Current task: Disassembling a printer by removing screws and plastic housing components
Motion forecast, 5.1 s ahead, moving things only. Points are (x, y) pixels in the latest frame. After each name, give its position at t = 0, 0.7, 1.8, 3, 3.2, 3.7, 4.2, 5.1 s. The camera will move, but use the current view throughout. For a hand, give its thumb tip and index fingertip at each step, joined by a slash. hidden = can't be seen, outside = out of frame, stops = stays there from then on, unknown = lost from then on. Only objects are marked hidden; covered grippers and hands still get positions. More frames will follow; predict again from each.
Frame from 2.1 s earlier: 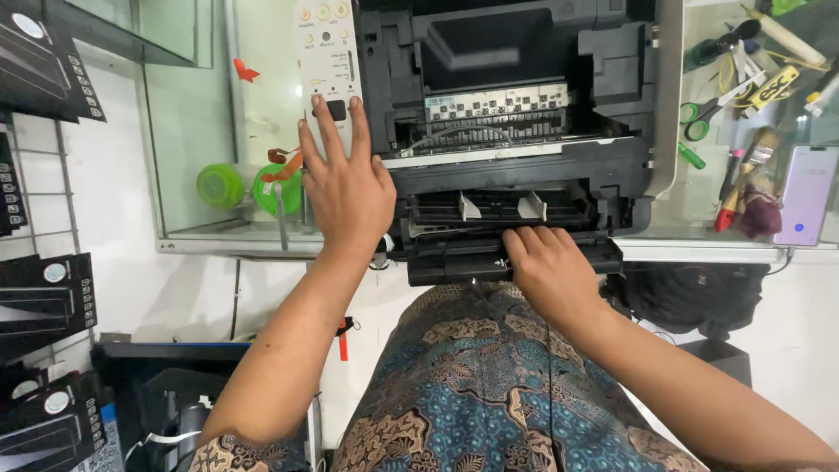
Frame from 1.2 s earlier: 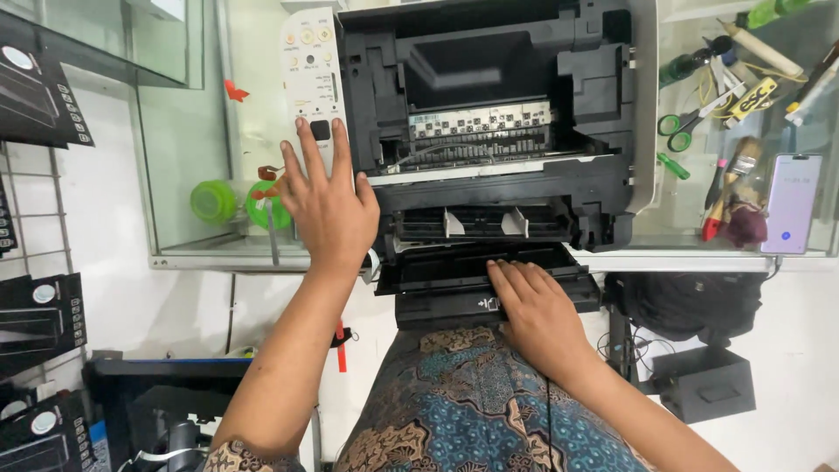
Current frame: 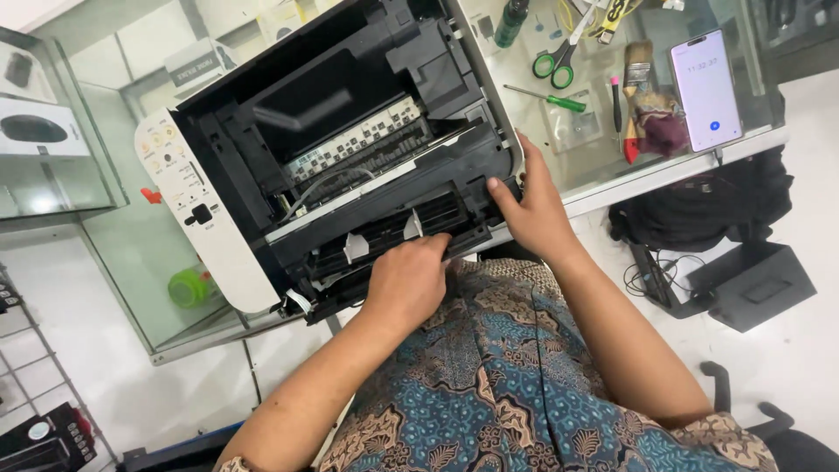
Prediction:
white and black printer: (338, 160) (336, 151) (354, 154) stops
black printer paper tray: (374, 278) (383, 283) (363, 289) (403, 277) (403, 277) (403, 277) (403, 277) (381, 293)
flat metal pry tool: (231, 305) (231, 305) (231, 305) (231, 305) (233, 303) (243, 293) (259, 277) (514, 245)
left hand: (445, 265)/(448, 243) (451, 266)/(446, 258) (450, 271)/(436, 249) (205, 320)/(223, 311) (180, 327)/(169, 324) (243, 288)/(242, 293) (248, 267)/(235, 267) (476, 265)/(479, 242)
right hand: (491, 179)/(519, 132) (515, 142)/(509, 109) (554, 182)/(554, 168) (498, 203)/(495, 196) (508, 207)/(498, 186) (546, 236)/(543, 217) (530, 264)/(522, 244) (535, 254)/(530, 245)

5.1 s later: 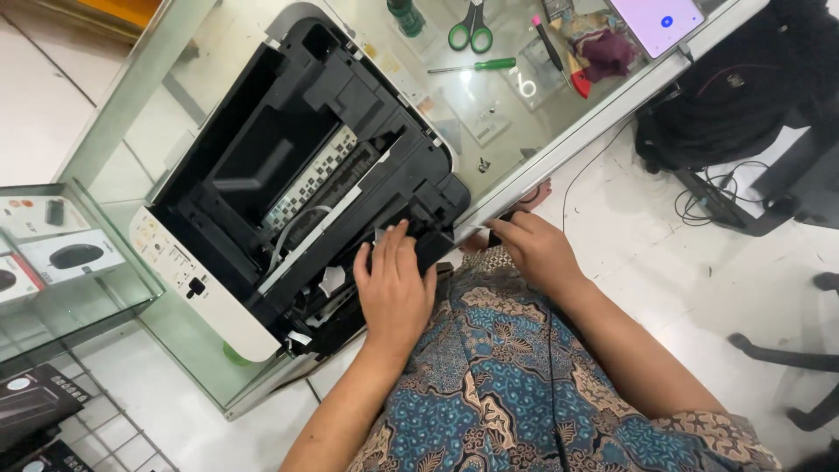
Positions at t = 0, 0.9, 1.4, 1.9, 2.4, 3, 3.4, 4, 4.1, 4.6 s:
black printer paper tray: (357, 312) (376, 313) (370, 316) (364, 305) (357, 315) (386, 306) stops
left hand: (430, 261)/(415, 240) (439, 290)/(430, 246) (430, 295)/(427, 250) (428, 276)/(431, 246) (423, 282)/(429, 250) (372, 242)/(354, 194) (380, 219)/(358, 165) stops
right hand: (498, 230)/(491, 223) (502, 214)/(493, 211) (489, 214)/(487, 216) (489, 213)/(487, 215) (480, 232)/(483, 233) (483, 231)/(490, 227) (477, 217)/(483, 214) stops

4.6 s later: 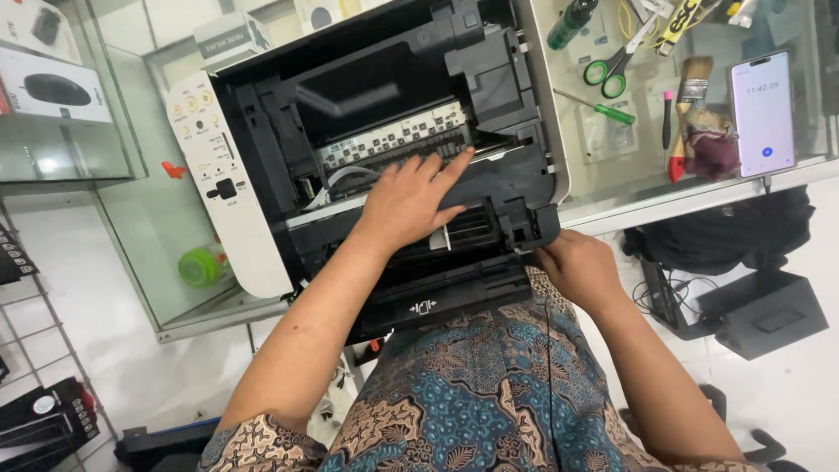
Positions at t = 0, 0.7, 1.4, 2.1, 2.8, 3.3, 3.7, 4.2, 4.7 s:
flat metal pry tool: hidden hidden (586, 248) (513, 262) (506, 276) hidden hidden hidden hidden
black-handled screwdriver: hidden hidden hidden hidden hidden hidden hidden (149, 328) (191, 266)
left hand: (461, 210)/(469, 150) (463, 207)/(470, 147) (494, 259)/(486, 218) (469, 287)/(452, 268) (467, 306)/(454, 268) (470, 301)/(456, 264) (476, 296)/(456, 270) (233, 313)/(263, 323) (216, 267)/(204, 252)
right hand: (540, 250)/(546, 252) (535, 253)/(530, 247) (620, 267)/(608, 251) (537, 270)/(539, 251) (514, 286)/(510, 278) (665, 206)/(636, 211) (602, 204)/(591, 201) (580, 178)/(589, 185) (585, 178)/(592, 169)

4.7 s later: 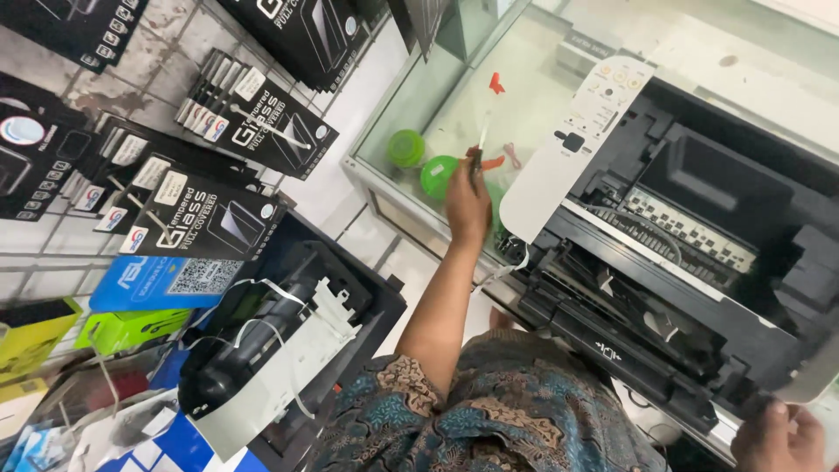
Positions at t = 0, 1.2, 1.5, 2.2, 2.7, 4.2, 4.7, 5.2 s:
black printer paper tray: (613, 351) (613, 351) (613, 351) (613, 351) (613, 351) (582, 343) (578, 345) (574, 344)
black-handled screwdriver: (477, 157) (787, 373) (780, 376) (738, 407) outside (739, 389) (736, 393) (726, 389)
left hand: (476, 172)/(479, 156) (749, 370)/(771, 352) (751, 366)/(773, 354) (716, 403)/(720, 395) (834, 370)/(784, 346) (632, 374)/(625, 358) (629, 373)/(624, 358) (619, 372)/(623, 358)
right hand: (788, 402)/(792, 400) (773, 462)/(779, 435) (770, 464)/(768, 436) (701, 429)/(691, 422) (818, 461)/(795, 440) (679, 369)/(710, 365) (684, 375)/(708, 372) (680, 373)/(700, 372)

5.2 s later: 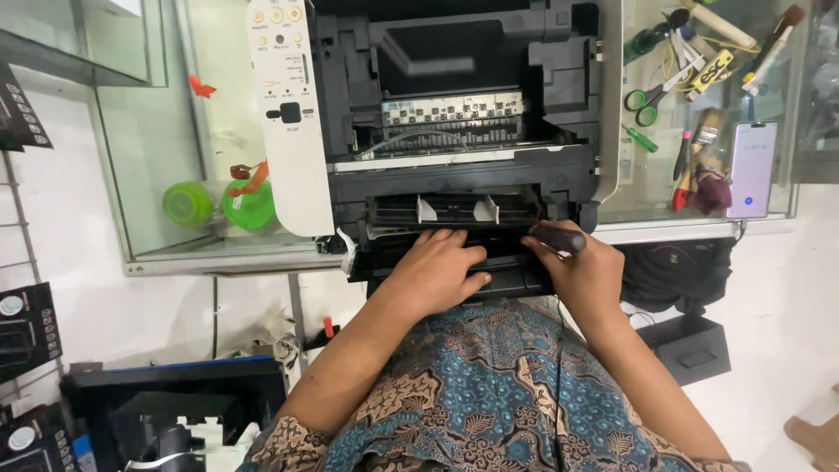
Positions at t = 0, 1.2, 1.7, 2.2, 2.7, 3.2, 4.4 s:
white and black printer: (435, 118) (435, 118) (435, 118) (435, 118) (439, 130) (468, 129) (475, 126)
black-handled screwdriver: (556, 239) (538, 248) (526, 247) (518, 253) (491, 249) (539, 245) (540, 274)
left hand: (484, 281)/(484, 261) (478, 274)/(474, 278) (476, 276)/(472, 281) (527, 272)/(510, 229) (488, 257)/(479, 246) (540, 251)/(514, 246) (538, 283)/(520, 273)
right hand: (528, 240)/(540, 229) (517, 252)/(524, 234) (509, 254)/(515, 235) (516, 257)/(516, 233) (583, 175)/(599, 167) (616, 173)/(620, 143) (614, 172)/(621, 138)

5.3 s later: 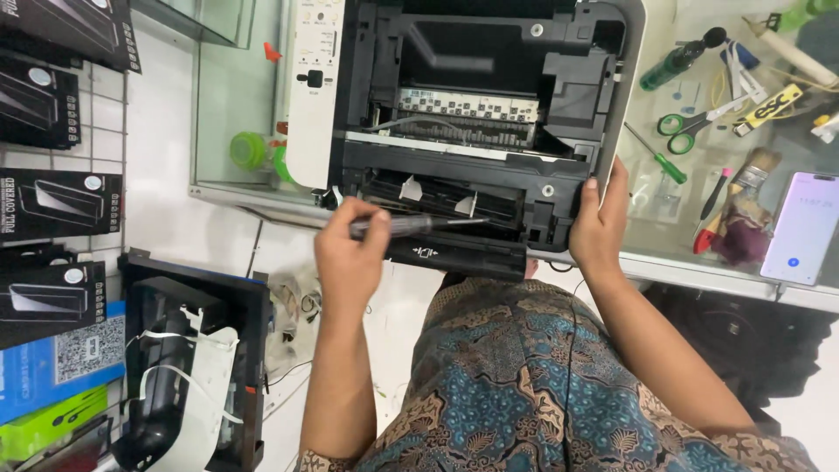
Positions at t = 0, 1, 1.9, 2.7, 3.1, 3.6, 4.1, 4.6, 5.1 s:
white and black printer: (461, 121) (452, 120) (452, 120) (452, 120) (452, 120) (452, 120) (452, 120) (456, 125) (442, 115)
black printer paper tray: (439, 253) (439, 253) (439, 253) (423, 252) (422, 249) (425, 266) (426, 248) (433, 242) (418, 206)
black-handled screwdriver: (406, 226) (293, 182) stops
left hand: (381, 218)/(381, 216) (313, 191)/(286, 184) (340, 269)/(303, 261) (473, 259)/(474, 250) (469, 253)/(471, 241) (474, 274)/(475, 261) (455, 295)/(450, 276) (391, 229)/(405, 222) (397, 212)/(412, 220)
right hand: (593, 180)/(609, 149) (589, 179)/(618, 168) (632, 171)/(642, 144) (530, 249)/(511, 204) (524, 249)/(512, 207) (527, 248)/(513, 206) (532, 249)/(514, 206) (534, 246)/(538, 242) (526, 236)/(540, 222)

